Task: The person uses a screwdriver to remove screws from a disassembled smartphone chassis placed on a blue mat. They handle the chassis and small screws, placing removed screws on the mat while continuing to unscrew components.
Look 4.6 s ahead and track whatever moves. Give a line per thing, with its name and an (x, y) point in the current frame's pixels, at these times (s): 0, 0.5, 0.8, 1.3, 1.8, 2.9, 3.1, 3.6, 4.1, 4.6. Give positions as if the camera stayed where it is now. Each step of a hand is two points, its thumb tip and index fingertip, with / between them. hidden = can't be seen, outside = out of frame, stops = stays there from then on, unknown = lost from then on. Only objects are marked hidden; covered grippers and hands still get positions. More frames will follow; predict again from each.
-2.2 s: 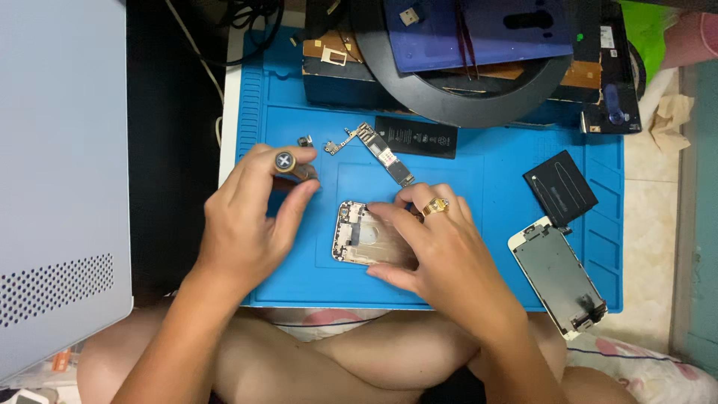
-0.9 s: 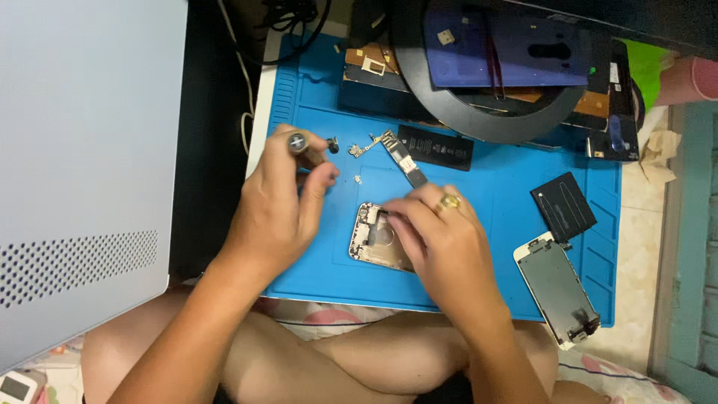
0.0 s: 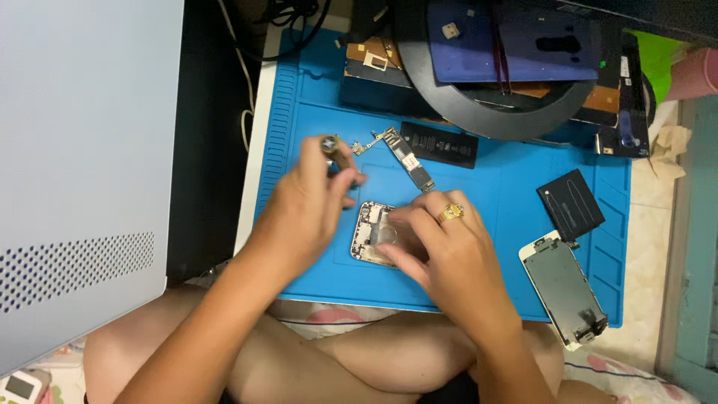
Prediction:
brass-coloured precision screwdriver: (335, 155) (300, 143) (331, 170) (372, 206) (373, 206) hidden hidden (387, 214) (346, 198) (315, 160)
small black flex cable: (375, 232) (375, 232) (373, 222) hidden hidden hidden hidden hidden (372, 210) (367, 227)
left hand: (349, 173)/(345, 162) (314, 152)/(305, 136) (344, 188)/(298, 130) (380, 215)/(369, 198) (380, 218)/(370, 199) (392, 225)/(387, 213) (387, 226)/(383, 220) (381, 220)/(396, 213) (368, 205)/(341, 165) (329, 167)/(311, 153)
right hand: (380, 247)/(397, 219) (402, 278)/(413, 216) (407, 265)/(417, 218) (399, 245)/(409, 231) (397, 248)/(408, 233) (398, 247)/(411, 231) (396, 248)/(412, 232) (396, 247)/(412, 232) (397, 251)/(411, 234) (393, 269)/(408, 235)

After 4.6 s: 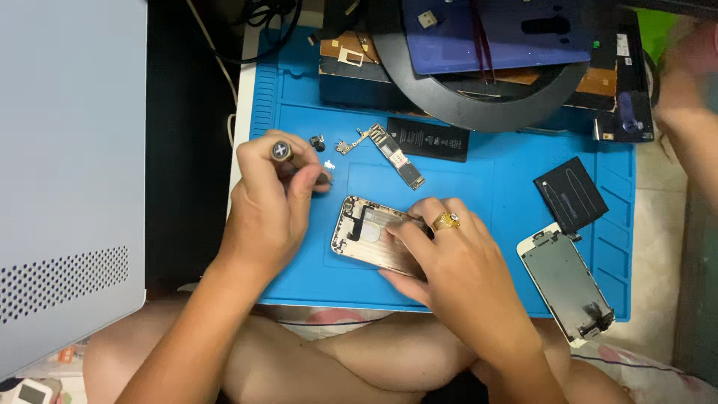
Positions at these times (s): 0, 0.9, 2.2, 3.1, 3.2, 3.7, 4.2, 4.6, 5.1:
brass-coloured precision screwdriver: (294, 162) hidden (371, 232) (365, 237) (362, 237) (350, 235) (285, 160) (279, 160) (272, 175)
left hand: (309, 168)/(289, 155) (370, 233)/(349, 224) (380, 235)/(372, 237) (381, 239)/(363, 241) (382, 239)/(368, 245) (371, 236)/(357, 235) (299, 157)/(283, 148) (288, 153)/(272, 148) (282, 168)/(261, 163)
right hand: (385, 269)/(398, 233) (381, 263)/(394, 224) (386, 252)/(399, 230) (385, 254)/(396, 226) (384, 253)/(398, 227) (382, 260)/(395, 227) (375, 273)/(389, 214) (370, 267)/(377, 207) (336, 240)/(356, 227)

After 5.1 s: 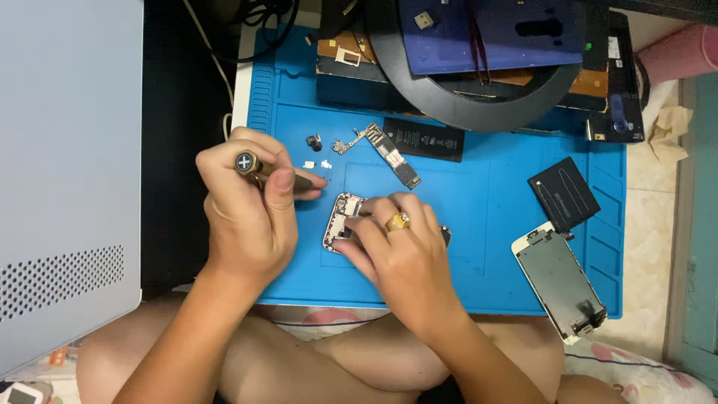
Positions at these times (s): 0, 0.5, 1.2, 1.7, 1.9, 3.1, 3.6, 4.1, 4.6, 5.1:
brass-coloured precision screwdriver: (273, 174) (274, 174) (269, 171) (274, 175) (274, 176) (313, 193) (351, 199) (360, 198) (370, 197) (377, 194)
rose-gold phone chassis: (381, 233) (381, 236) (379, 238) (379, 238) (379, 238) (375, 234) (367, 245) stops
small black flex cable: (348, 227) (355, 219) (368, 208) (437, 146) (401, 144) stops
left hand: (283, 166)/(262, 162) (284, 168)/(263, 161) (280, 167)/(262, 160) (284, 171)/(268, 161) (285, 174)/(269, 163) (335, 201)/(293, 161) (364, 218)/(336, 197) (379, 224)/(392, 208) (381, 215)/(371, 196) (385, 215)/(382, 191)
right hand: (335, 240)/(354, 227) (334, 244)/(335, 232) (378, 217)/(375, 220) (461, 175)/(449, 173) (415, 179)/(414, 165) (391, 226)/(380, 196) (366, 291)/(376, 219) stops

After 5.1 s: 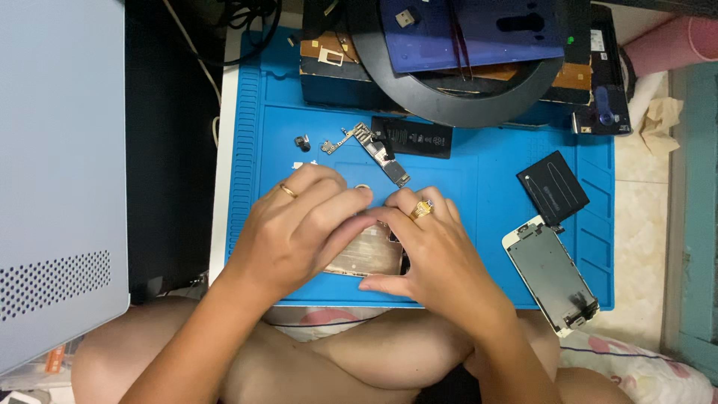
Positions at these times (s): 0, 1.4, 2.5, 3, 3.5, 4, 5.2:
brass-coloured precision screwdriver: (362, 194) (308, 146) (347, 204) (321, 237) (360, 221) (336, 196) (319, 181)
rose-gold phone chassis: (359, 247) (355, 246) (408, 203) (387, 250) (387, 250) (387, 250) (389, 238)
L-shaped phone logic board: (379, 153) (379, 153) (379, 153) (381, 152) (368, 151) (373, 158) (358, 134)
left hand: (371, 215)/(366, 191) (321, 165)/(313, 143) (373, 248)/(344, 222) (341, 244)/(294, 255) (366, 233)/(345, 228) (323, 198)/(332, 188) (340, 207)/(310, 141)
right hand: (359, 291)/(367, 223) (359, 292)/(367, 218) (402, 225)/(413, 185) (411, 203)/(397, 190) (428, 206)/(411, 187) (369, 209)/(365, 177) (362, 279)/(369, 209)

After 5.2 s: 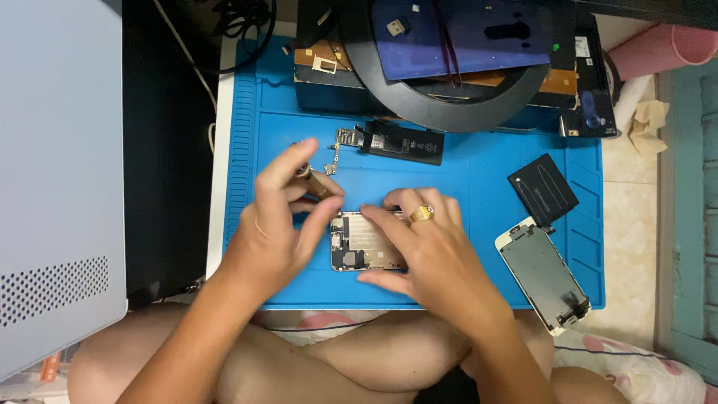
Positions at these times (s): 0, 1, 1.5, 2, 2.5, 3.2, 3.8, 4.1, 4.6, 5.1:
brass-coloured precision screwdriver: (315, 184) (336, 203) (333, 194) hidden hidden hidden (295, 166) (295, 165) (332, 203) (341, 212)
left hand: (337, 210)/(307, 146) (344, 212)/(354, 175) (342, 211)/(342, 164) (354, 214)/(369, 187) (344, 212)/(366, 179) (350, 215)/(365, 174) (312, 185)/(303, 159) (309, 188)/(301, 158) (339, 229)/(337, 171) (345, 236)/(351, 182)
right hand: (359, 281)/(365, 212) (377, 275)/(367, 214) stops

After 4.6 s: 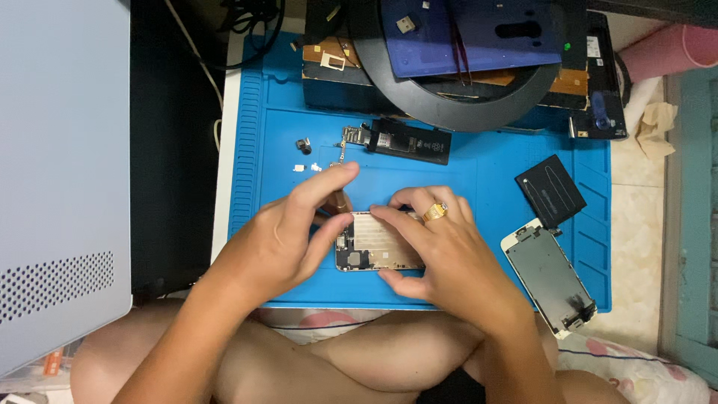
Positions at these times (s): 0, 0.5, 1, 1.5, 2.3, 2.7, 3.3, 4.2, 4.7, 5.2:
brass-coloured precision screwdriver: (338, 200) (346, 209) hidden hidden hidden hidden hidden (297, 159) (267, 154) (285, 162)
left hand: (344, 226)/(344, 168) (351, 233)/(357, 179) (347, 230)/(395, 217) (349, 231)/(385, 213) (355, 228)/(381, 197) (355, 233)/(383, 202) (359, 230)/(381, 194) (313, 179)/(304, 159) (292, 169)/(280, 150) (303, 178)/(293, 154)
right hand: (381, 272)/(372, 213) (379, 272)/(373, 212) (380, 268)/(376, 215) (380, 271)/(384, 223) (380, 272)/(375, 208) (378, 272)/(378, 213) (379, 272)/(374, 209) (357, 241)/(345, 230) (350, 243)/(357, 236) (357, 243)/(347, 234)

